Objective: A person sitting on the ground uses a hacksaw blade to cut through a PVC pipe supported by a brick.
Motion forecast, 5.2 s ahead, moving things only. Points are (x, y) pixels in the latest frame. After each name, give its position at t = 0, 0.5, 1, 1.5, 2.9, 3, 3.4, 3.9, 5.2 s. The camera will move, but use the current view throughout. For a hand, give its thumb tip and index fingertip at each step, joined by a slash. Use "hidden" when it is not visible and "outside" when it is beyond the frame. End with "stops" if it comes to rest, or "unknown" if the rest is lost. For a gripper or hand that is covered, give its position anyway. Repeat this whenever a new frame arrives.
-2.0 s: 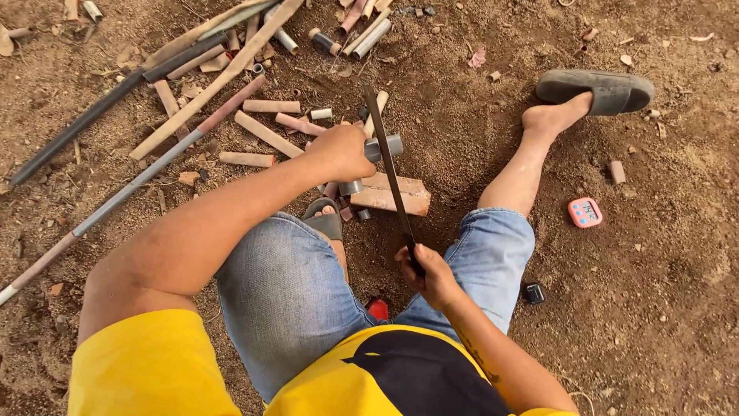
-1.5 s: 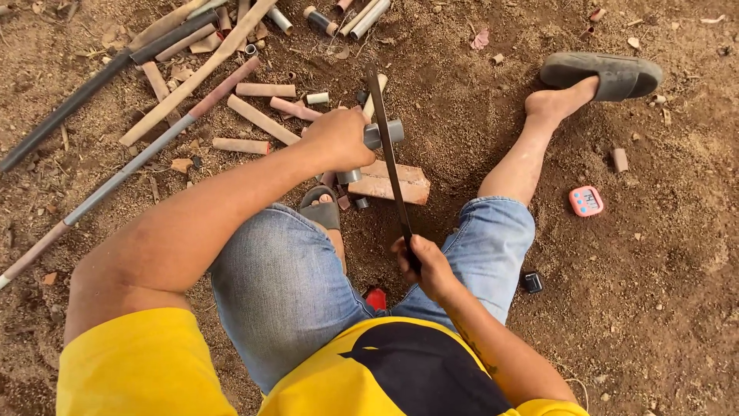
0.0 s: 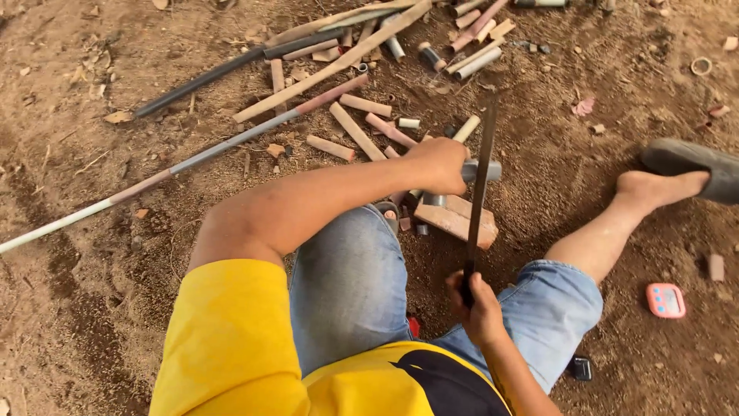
hacksaw with black handle: (479, 196) (470, 193) (451, 185) (455, 180) (475, 168) (473, 186) (476, 167) (475, 169) (474, 161)
gray PVC pipe with fitting: (466, 172) (458, 164) (444, 166) (444, 161) (462, 169) stops
left hand: (447, 186)/(451, 182) (448, 184)/(440, 169) (441, 187)/(426, 176) (439, 185)/(422, 174) (452, 188)/(448, 164) (450, 188)/(448, 166) (450, 189)/(448, 169) (449, 188)/(446, 170) (449, 188)/(442, 174)
right hand: (479, 274)/(453, 282) (475, 266)/(445, 276) (467, 266)/(440, 278) (472, 264)/(444, 279) (483, 253)/(450, 265) (484, 268)/(451, 279) (483, 251)/(449, 263) (481, 253)/(449, 264) (487, 243)/(454, 252)

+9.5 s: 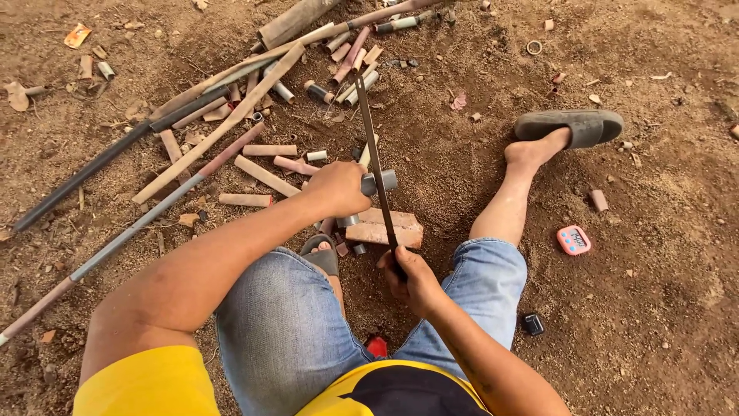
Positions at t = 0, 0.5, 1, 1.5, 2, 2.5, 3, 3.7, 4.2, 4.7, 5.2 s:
hacksaw with black handle: (378, 176) (377, 170) (380, 172) (381, 171) (437, 162) (387, 181) (378, 173) (380, 202) (379, 203) (378, 193) (380, 191)
right hand: (405, 246)/(382, 264) (403, 240)/(382, 261) (406, 250)/(384, 270) (411, 251)/(385, 269) (425, 276)/(406, 275) (413, 272)/(414, 235) (407, 266)/(406, 226) (410, 292)/(412, 250) (397, 296)/(407, 251) (390, 290)/(404, 241) (391, 286)/(409, 235)

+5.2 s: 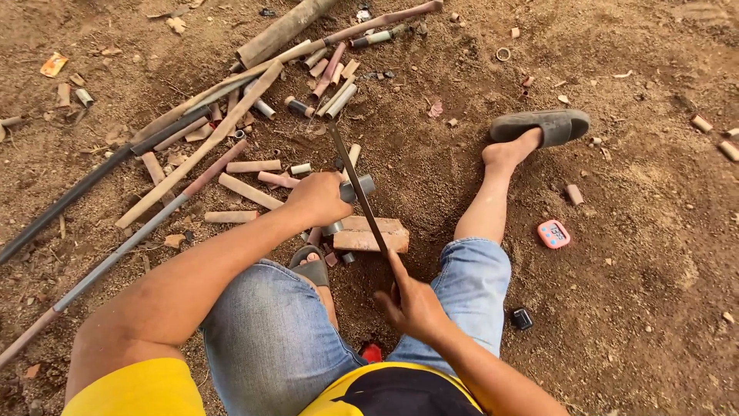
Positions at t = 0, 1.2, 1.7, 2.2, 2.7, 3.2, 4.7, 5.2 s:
hacksaw with black handle: (364, 206) (359, 191) (360, 190) (367, 196) (368, 192) (373, 198) (377, 216) (377, 218)
gray PVC pipe with fitting: (346, 192) (348, 192) (347, 188) (355, 196) (358, 197) stops
left hand: (347, 210)/(336, 200) (349, 210)/(340, 200) (345, 207)/(342, 199) (350, 213)/(344, 206) stops
right hand: (379, 298)/(395, 246) (373, 287)/(388, 234) (375, 291)/(391, 240) (380, 299)/(399, 247) (382, 301)/(402, 247) (385, 309)/(406, 255) (387, 317)/(406, 265) (386, 317)/(405, 265)

